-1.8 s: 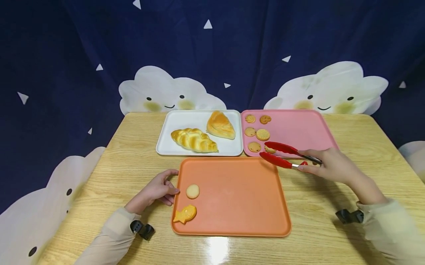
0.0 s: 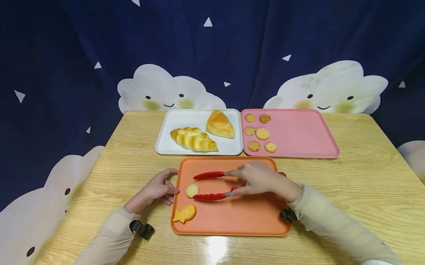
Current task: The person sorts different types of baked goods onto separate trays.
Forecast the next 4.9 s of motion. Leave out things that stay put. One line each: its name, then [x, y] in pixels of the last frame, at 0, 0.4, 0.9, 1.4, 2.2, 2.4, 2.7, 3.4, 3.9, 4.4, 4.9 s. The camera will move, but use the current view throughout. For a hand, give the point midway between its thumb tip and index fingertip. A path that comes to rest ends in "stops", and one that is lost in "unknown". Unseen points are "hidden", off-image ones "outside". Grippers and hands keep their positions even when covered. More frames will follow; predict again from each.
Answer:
red and steel tongs: [233, 184] [229, 186] [237, 180] [259, 168] [292, 141] [298, 136] [305, 130] [305, 128] [301, 137] [291, 150] [281, 162]
plain pale round cookie: [192, 191] [192, 191] [200, 182] [223, 165] [260, 130] [268, 125] [278, 118] [282, 120] stops
right hand: [229, 185] [225, 187] [234, 181] [258, 170] [293, 142] [298, 135] [304, 129] [305, 128] [301, 136] [291, 151] [281, 164]

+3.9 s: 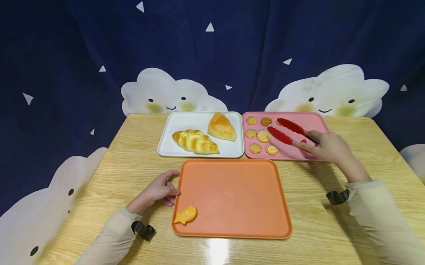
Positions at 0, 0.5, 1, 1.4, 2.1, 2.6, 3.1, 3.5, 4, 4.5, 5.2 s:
red and steel tongs: [301, 139] [292, 152] [282, 164] [271, 175] [245, 198] [229, 204] [229, 205] [237, 200] [254, 188] [273, 178] [297, 153]
orange fish-shaped cookie: [187, 215] [187, 215] [187, 215] [187, 215] [187, 215] [187, 215] [189, 212] [195, 205] [213, 187] [232, 169] [266, 134]
right hand: [302, 138] [292, 153] [282, 166] [269, 176] [240, 198] [226, 206] [227, 207] [234, 202] [251, 190] [272, 180] [299, 156]

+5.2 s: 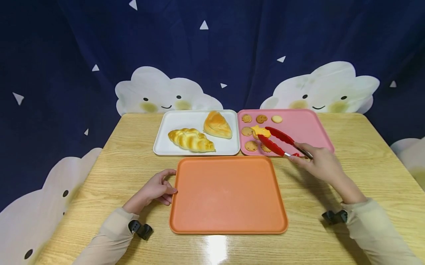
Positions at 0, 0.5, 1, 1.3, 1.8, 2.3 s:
red and steel tongs: [292, 149] [302, 146] [309, 156] [320, 178] [322, 201] [322, 202]
orange fish-shaped cookie: [261, 132] [276, 129] [277, 132] stops
left hand: [179, 181] [179, 181] [179, 182] [179, 181] [179, 180] [167, 163]
right hand: [294, 152] [303, 147] [311, 157] [323, 176] [335, 194] [334, 166]

